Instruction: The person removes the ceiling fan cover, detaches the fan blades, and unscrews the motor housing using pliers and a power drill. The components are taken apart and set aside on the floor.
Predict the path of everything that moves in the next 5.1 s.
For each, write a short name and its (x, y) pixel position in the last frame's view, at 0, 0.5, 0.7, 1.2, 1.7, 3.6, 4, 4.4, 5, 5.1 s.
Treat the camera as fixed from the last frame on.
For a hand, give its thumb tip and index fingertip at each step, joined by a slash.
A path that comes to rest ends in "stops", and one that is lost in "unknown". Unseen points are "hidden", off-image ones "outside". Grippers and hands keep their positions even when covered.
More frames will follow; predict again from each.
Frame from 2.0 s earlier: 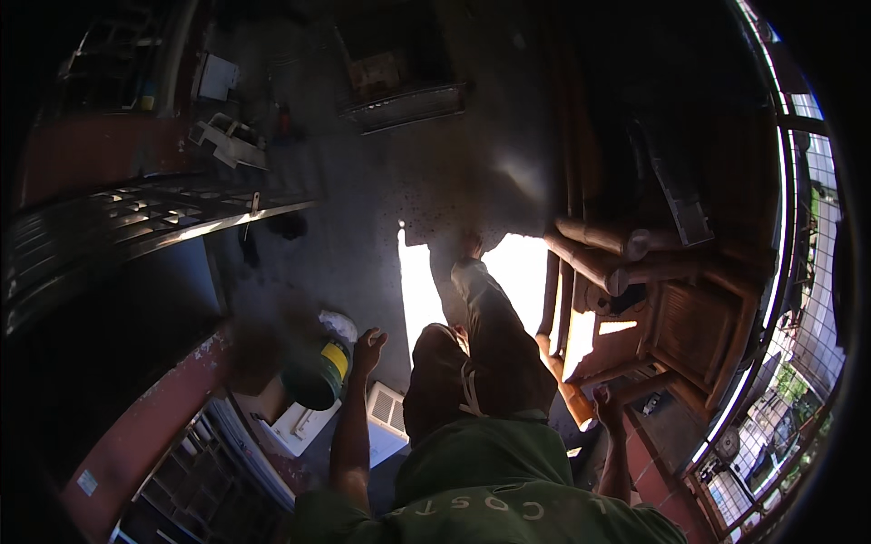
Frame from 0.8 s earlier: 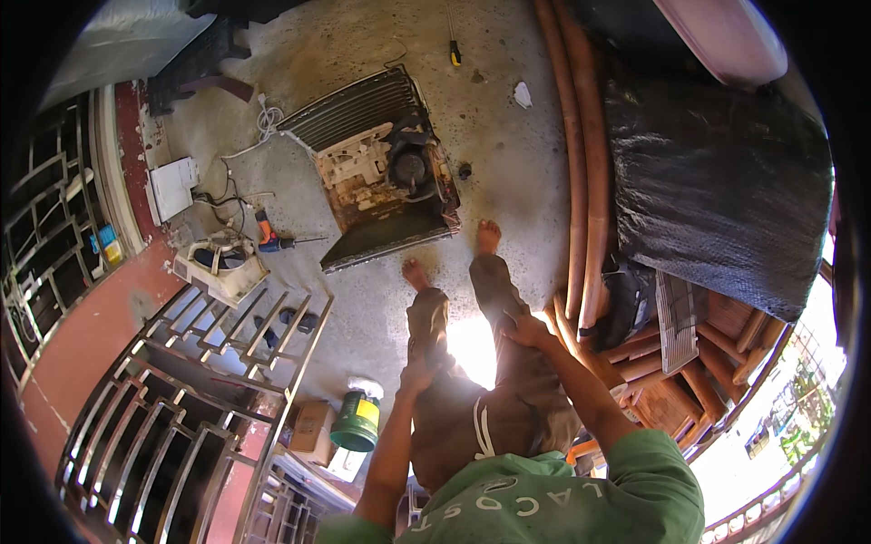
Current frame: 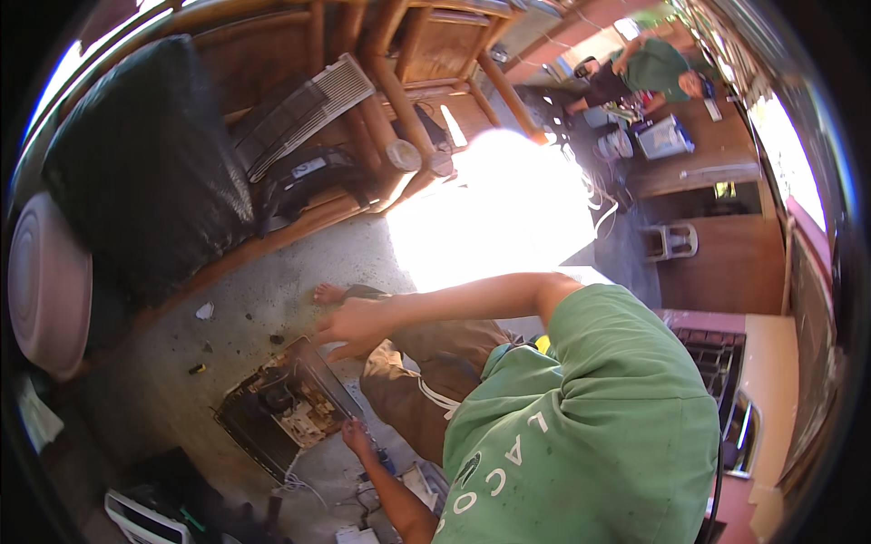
red and black handled pliers: hidden hidden hidden hidden (691, 182) outside outside outside outside outside
left hand: (355, 418)/(349, 417) (352, 415)/(343, 409) (358, 372)/(348, 367) (451, 272)/(440, 267) (588, 204)/(582, 193) outside (388, 532)/(392, 513) (373, 529)/(373, 522) (422, 517)/(397, 503) (422, 516)/(395, 505)
right hand: (339, 362)/(321, 347) (578, 213)/(579, 216) (625, 191)/(622, 194) (642, 152)/(648, 146) (684, 181)/(692, 183) outside outside outside outside outside

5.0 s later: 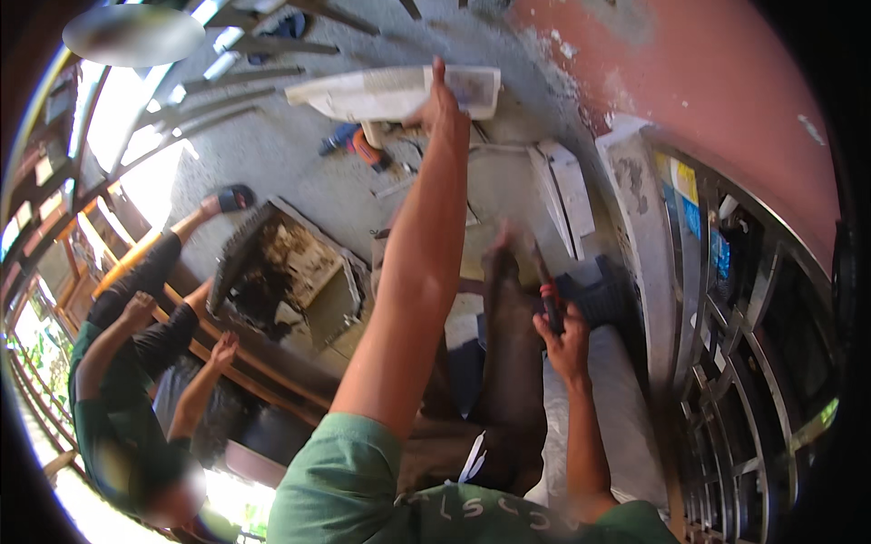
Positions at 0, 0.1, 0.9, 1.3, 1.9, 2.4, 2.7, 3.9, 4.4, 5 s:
red and black handled pliers: (547, 288) (561, 280) (489, 205) (424, 179) (409, 213) (411, 227) (411, 223) (389, 232) (398, 227) (408, 235)
stained white plastic fan housing: (395, 94) (395, 96) (378, 167) (389, 169) (396, 172) (405, 182) stops
blue fan blade with ring: hidden hidden (392, 171) (387, 181) (382, 199) (384, 204) (384, 204) (409, 190) (370, 208) (376, 206)
left hand: (434, 64)/(409, 117) (442, 58)/(407, 125) (385, 226)/(363, 198) (372, 232)/(357, 210) (366, 234)/(344, 235) (413, 235)/(431, 237) (412, 230)/(429, 236) (388, 207)/(403, 205) (374, 181)/(381, 172) (367, 180)/(380, 173)
right hand: (534, 321)/(544, 318) (549, 314)/(558, 310) (492, 227)/(503, 214) (444, 193)/(450, 181) (422, 237)/(435, 241) (413, 238)/(419, 246) (406, 233)/(414, 244) (392, 239)/(392, 245) (399, 249)/(408, 251) (400, 243)/(407, 247)

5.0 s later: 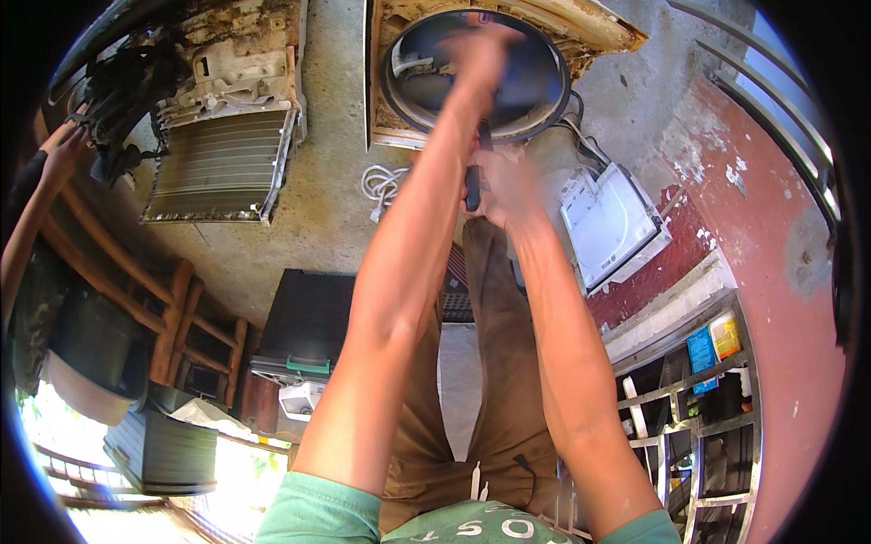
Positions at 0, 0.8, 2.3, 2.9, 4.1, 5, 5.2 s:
red and black handled pliers: (479, 152) (474, 136) (469, 158) (471, 156) (568, 155) (615, 97) (615, 97)
stained white plastic fan housing: (474, 65) (474, 65) (474, 65) (474, 65) (465, 76) (452, 74) (454, 75)
blue fan blade with ring: (475, 79) (474, 81) (473, 103) (471, 105) (471, 99) (468, 102) (475, 103)
left hand: (509, 44)/(517, 49) (406, 82)/(428, 96) (411, 106)/(431, 104) (415, 101)/(431, 99) (466, 100)/(463, 112) (427, 86)/(410, 94) (436, 90)/(441, 105)
right hand: (461, 154)/(456, 162) (460, 151)/(454, 161) (463, 166)/(455, 174) (462, 168)/(456, 176) (551, 191)/(548, 197) (563, 111)/(574, 106) (530, 107)/(556, 103)

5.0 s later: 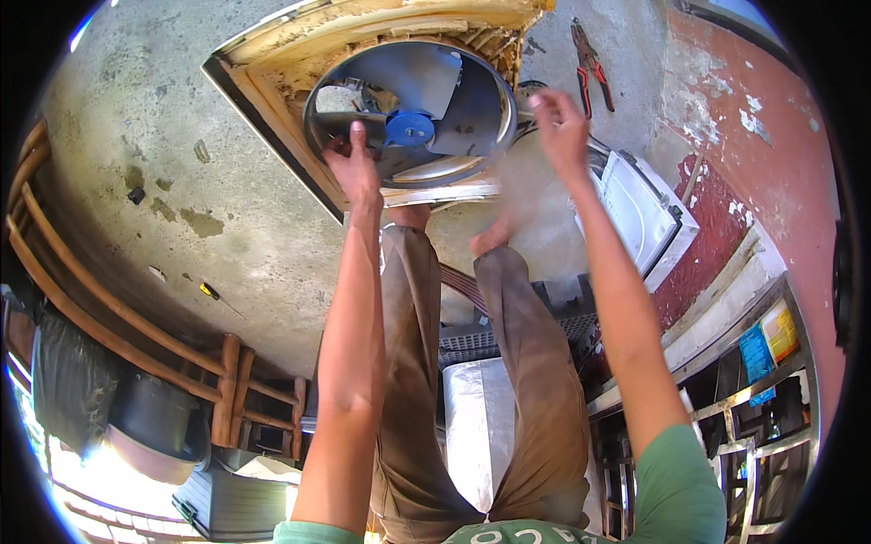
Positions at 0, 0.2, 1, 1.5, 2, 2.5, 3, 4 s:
left hand: (359, 121)/(352, 135) (372, 122)/(390, 136) (418, 146)/(395, 139) (419, 151)/(393, 141) (418, 157)/(391, 146) (363, 136)/(351, 137) (389, 130)/(387, 121) (376, 129)/(381, 128)
right hand: (528, 101)/(541, 90) (478, 107)/(511, 93) (427, 136)/(442, 106) (416, 145)/(429, 115) (417, 152)/(435, 125) (408, 115)/(436, 130) (411, 106)/(430, 137) (408, 152)/(423, 122)

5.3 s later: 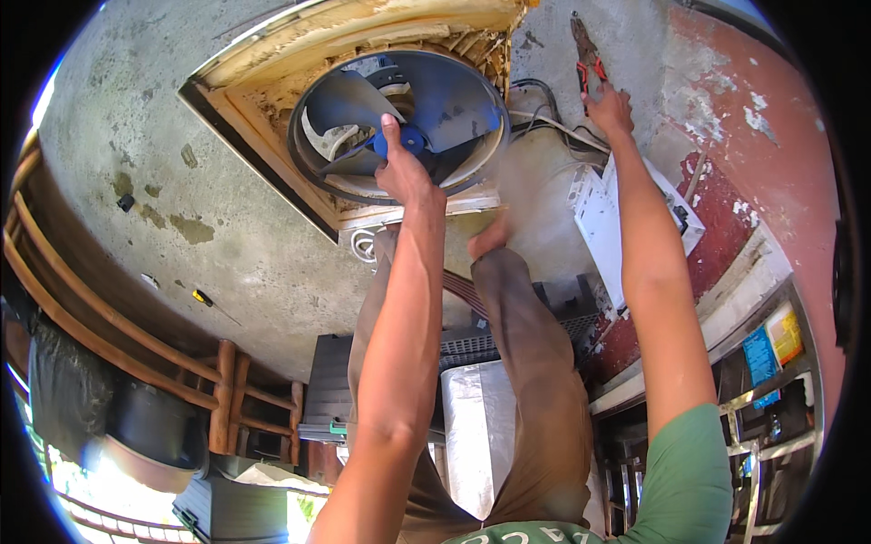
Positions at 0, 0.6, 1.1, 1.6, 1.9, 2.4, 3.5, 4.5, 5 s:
red and black handled pliers: (589, 64) (586, 81) (592, 197) (555, 277) (528, 286) (488, 243) hidden hidden hidden
stained white plastic fan housing: (374, 109) (363, 106) (412, 179) (358, 147) (318, 183) (334, 169) (459, 174) (489, 180) (467, 197)
blue fan blade with ring: (400, 133) (389, 131) (366, 181) (278, 174) (330, 108) (351, 98) (432, 102) (465, 166) (436, 177)
left hand: (393, 116)/(391, 148) (368, 116)/(336, 147) (360, 156)/(333, 133) (335, 179)/(317, 153) (311, 185)/(294, 158) (322, 172)/(305, 148) (445, 120)/(421, 94) (462, 117)/(435, 97) (438, 123)/(408, 119)
right hand: (583, 96)/(599, 92) (596, 98)/(589, 104) (589, 244)/(587, 241) (538, 304)/(541, 300) (517, 330)/(529, 301) (490, 292)/(486, 257) (499, 278)/(485, 237) (528, 275)/(521, 249) (508, 283)/(503, 260)

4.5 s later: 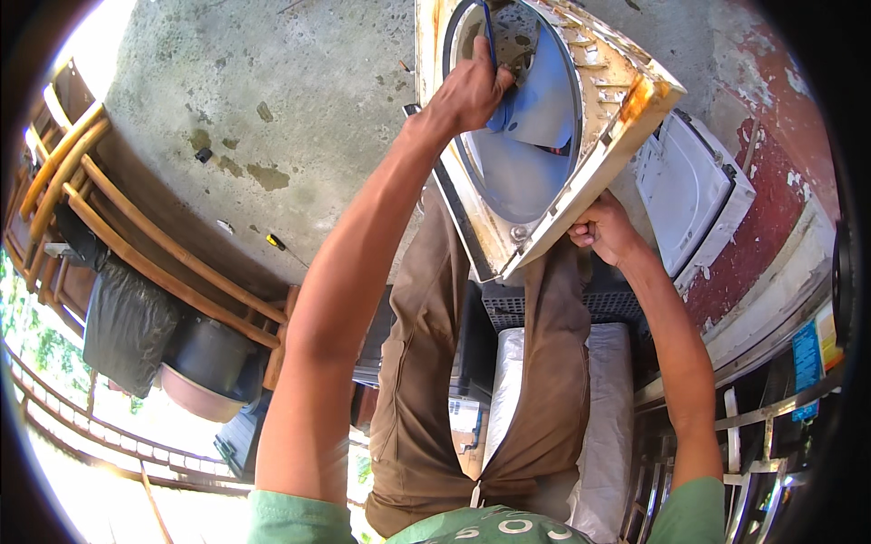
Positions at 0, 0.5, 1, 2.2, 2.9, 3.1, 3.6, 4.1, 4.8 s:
stained white plastic fan housing: (533, 125) (516, 142) (508, 138) (518, 153) (498, 147) (497, 148) (498, 148) (494, 149) (505, 160)
blue fan blade with ring: (510, 112) (486, 123) (482, 121) (495, 125) (483, 122) (480, 125) (477, 125) (474, 126) (483, 141)
left hand: (502, 67)/(480, 51) (483, 73)/(458, 72) (493, 98)/(441, 93) (515, 94)/(479, 98) (501, 96)/(470, 93) (499, 104)/(466, 101) (495, 107)/(464, 104) (493, 102)/(465, 114) (501, 124)/(474, 132)
right hand: (572, 217)/(566, 192) (551, 223)/(547, 200) (530, 230)/(524, 201) (546, 226)/(540, 205) (563, 182)/(530, 192) (548, 186)/(523, 200) (523, 182)/(511, 200) (517, 187)/(509, 205) (514, 214)/(506, 225)

